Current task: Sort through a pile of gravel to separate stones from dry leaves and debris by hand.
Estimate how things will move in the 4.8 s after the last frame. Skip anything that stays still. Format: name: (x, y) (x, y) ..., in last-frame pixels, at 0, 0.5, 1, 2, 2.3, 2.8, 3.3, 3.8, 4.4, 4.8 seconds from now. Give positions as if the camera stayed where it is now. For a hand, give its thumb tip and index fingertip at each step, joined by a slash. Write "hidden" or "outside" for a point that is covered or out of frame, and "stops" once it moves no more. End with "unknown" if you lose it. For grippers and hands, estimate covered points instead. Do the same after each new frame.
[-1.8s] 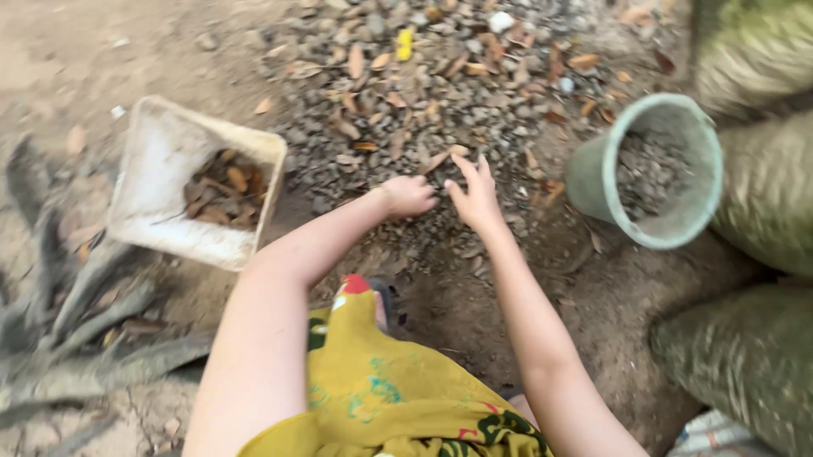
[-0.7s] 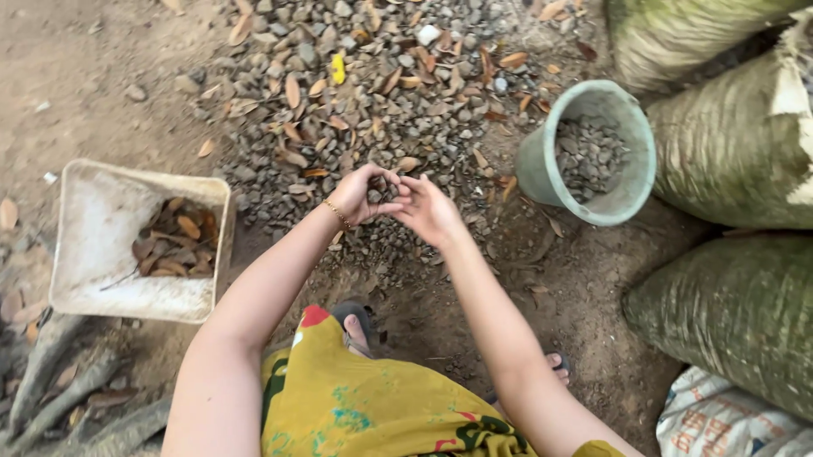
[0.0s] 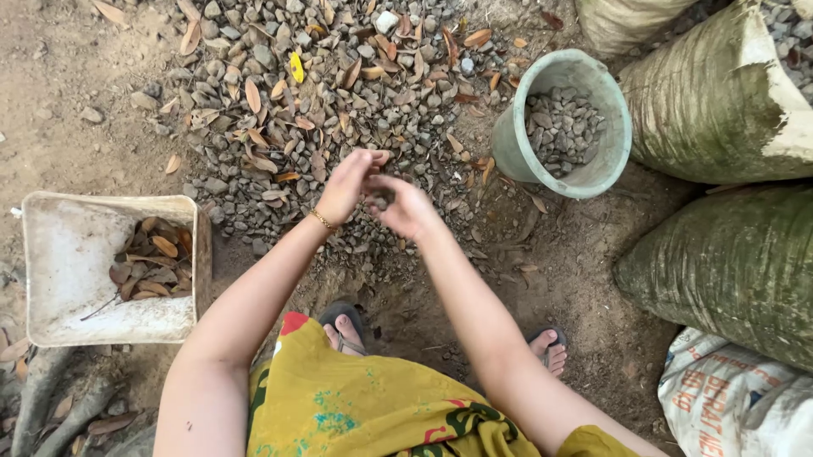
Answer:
handful of small gray stones: (379, 201) (441, 189) (478, 174) (571, 137) hidden hidden hidden hidden hidden hidden
handful of small gray stones: hidden hidden hidden hidden hidden hidden (440, 206) (441, 202) (437, 193) (383, 190)
left hand: (367, 154)/(384, 156) (371, 199)/(375, 193) (378, 246)/(385, 237) (382, 238)/(387, 226) (367, 280)/(381, 273) (374, 230)/(386, 219) (393, 202)/(401, 201) (394, 183)/(390, 184) (396, 176)/(393, 186) (367, 158)/(389, 162)
right hand: (393, 174)/(375, 175) (436, 174)/(429, 173) (400, 211)/(401, 202) (599, 126)/(601, 123) (430, 205)/(426, 193) (424, 239)/(415, 225) (447, 190)/(432, 189) (446, 180)/(427, 193) (448, 172)/(422, 176) (422, 192)/(405, 170)

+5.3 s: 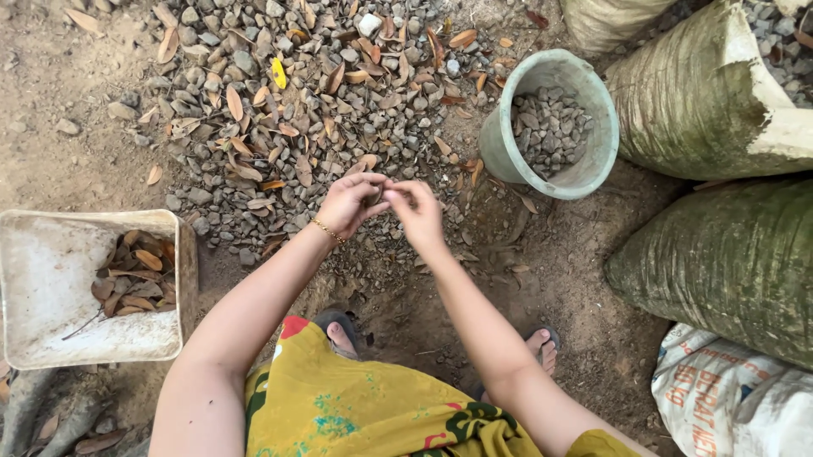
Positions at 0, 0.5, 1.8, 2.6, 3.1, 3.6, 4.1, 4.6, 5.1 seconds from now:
handful of small gray stones: (371, 197) (368, 191) hidden (327, 187) (337, 190) hidden hidden hidden (335, 187)
left hand: (375, 185)/(384, 180) (372, 178)/(379, 176) (354, 181)/(343, 160) (324, 166)/(328, 162) (335, 169)/(343, 168) (350, 167)/(353, 160) (350, 165)/(344, 168) (351, 180)/(352, 173) (340, 156)/(347, 162)
right hand: (393, 192)/(390, 186) (425, 180)/(423, 181) (368, 131)/(370, 124) (397, 151)/(386, 134) (400, 157)/(396, 152) (399, 176)/(391, 165) (401, 166)/(402, 164) (389, 168)/(387, 163) (375, 181)/(383, 167)

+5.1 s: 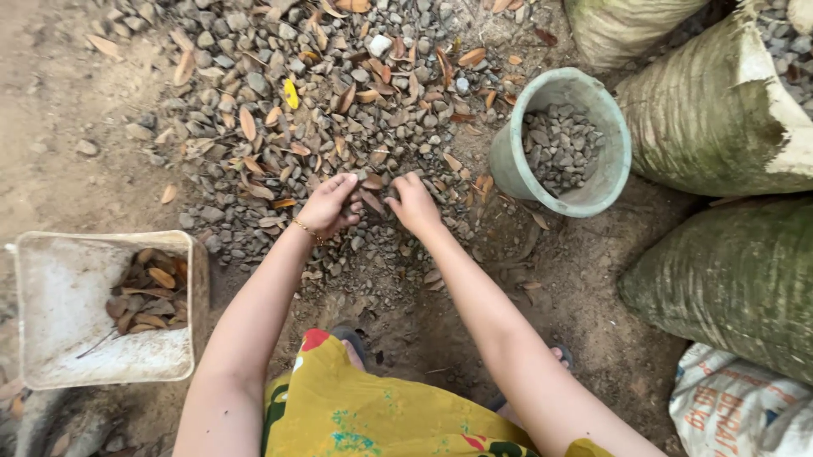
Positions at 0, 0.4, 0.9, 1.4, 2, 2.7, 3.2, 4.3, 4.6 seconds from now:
handful of small gray stones: (348, 207) (390, 208) (590, 139) hidden hidden hidden hidden hidden hidden
handful of small gray stones: hidden hidden hidden hidden (470, 204) (422, 197) (579, 143) hidden hidden
left hand: (353, 177)/(359, 183) (392, 194)/(393, 196) (389, 178)/(388, 176) (409, 215)/(412, 207) (407, 217)/(412, 211) (420, 182)/(423, 181) (365, 157)/(359, 134) (386, 231)/(392, 228) (405, 249)/(417, 237)
right hand: (386, 200)/(394, 186) (396, 187)/(378, 184) (622, 126)/(604, 127) (443, 185)/(443, 179) (469, 193)/(469, 189) (441, 180)/(418, 181) (590, 136)/(614, 120) (439, 241)/(448, 241) (446, 244)/(445, 241)

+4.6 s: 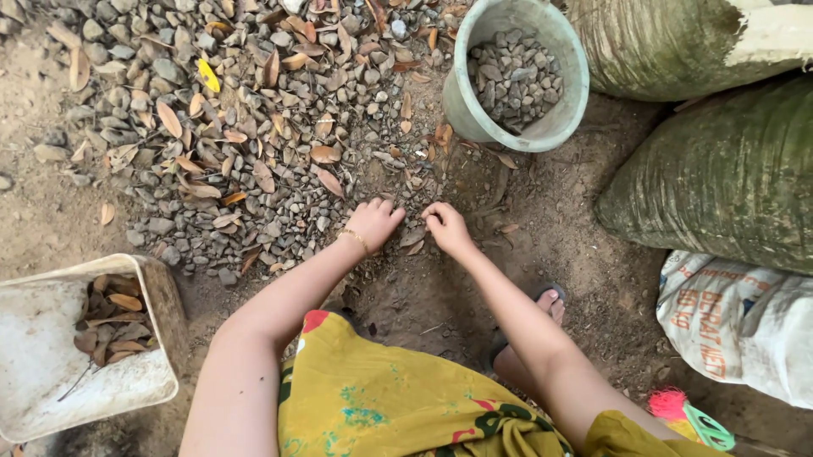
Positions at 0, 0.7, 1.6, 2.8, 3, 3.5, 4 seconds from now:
handful of small gray stones: hidden (365, 206) (408, 210) hidden hidden hidden hidden
left hand: (385, 228)/(396, 214) (362, 191)/(370, 192) (402, 192)/(415, 193) (320, 119)/(313, 114) (348, 134)/(342, 127) (368, 110)/(368, 87) (342, 148)/(344, 134)
right hand: (427, 217)/(426, 214) (414, 250)/(412, 242) (405, 179)/(397, 185) (537, 58)/(535, 55) (422, 76)/(411, 79) (394, 98)/(380, 83) (408, 67)/(405, 67)

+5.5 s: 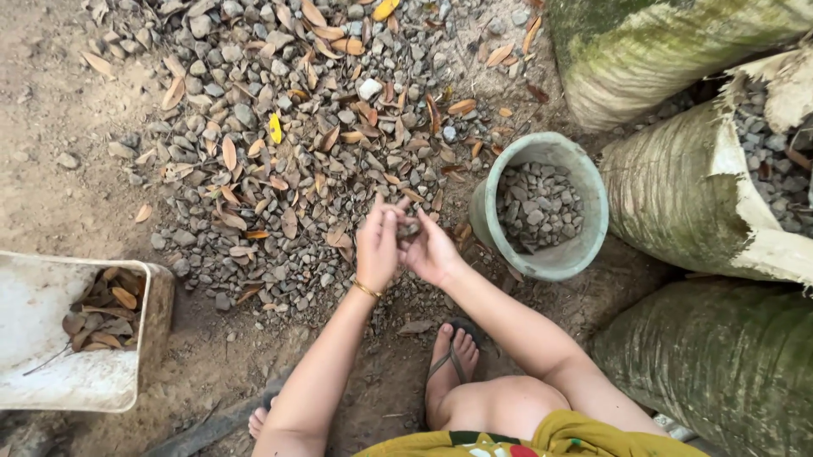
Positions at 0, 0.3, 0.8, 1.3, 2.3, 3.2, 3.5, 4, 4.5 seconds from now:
left hand: (395, 215)/(405, 220) (377, 205)/(388, 214) (322, 193)/(293, 181) (398, 199)/(403, 181) (382, 176)/(383, 162) (372, 239)/(378, 226) (401, 216)/(404, 205) (388, 238)/(392, 231) (379, 221)/(376, 217)
right hand: (422, 210)/(405, 219) (410, 222)/(397, 219) (485, 193)/(483, 185) (425, 195)/(417, 182) (406, 180)/(395, 189) (405, 224)/(402, 213) (438, 207)/(431, 206) (420, 226)/(406, 203) (428, 214)/(421, 215)

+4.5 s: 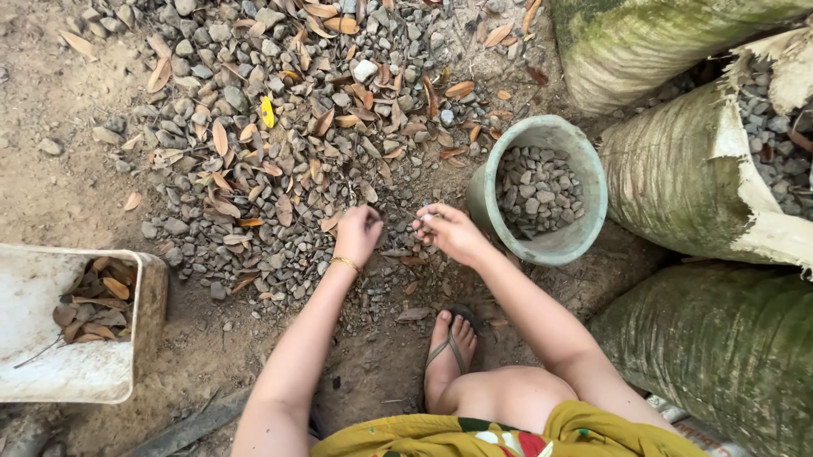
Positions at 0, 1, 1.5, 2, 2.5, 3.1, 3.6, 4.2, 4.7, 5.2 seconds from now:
handful of small gray stones: (426, 228) (571, 171) hidden hidden hidden hidden hidden hidden hidden hidden
handful of small gray stones: hidden hidden hidden (376, 220) (380, 213) (490, 203) hidden hidden hidden hidden
left hand: (377, 222)/(374, 218) (407, 207)/(414, 194) (386, 256)/(391, 249) (378, 210)/(378, 209) (372, 195)/(384, 188) (382, 186)/(387, 178) (385, 242)/(385, 237) (408, 202)/(411, 184) (381, 221)/(385, 216) (395, 191)/(404, 198)
right hand: (426, 216)/(419, 217) (562, 172)/(569, 150) (424, 263)/(420, 244) (428, 232)/(421, 221) (426, 242)/(423, 236) (475, 202)/(471, 200) (440, 218)/(440, 207) (429, 196)/(430, 190) (420, 220)/(416, 208) (431, 204)/(421, 200)

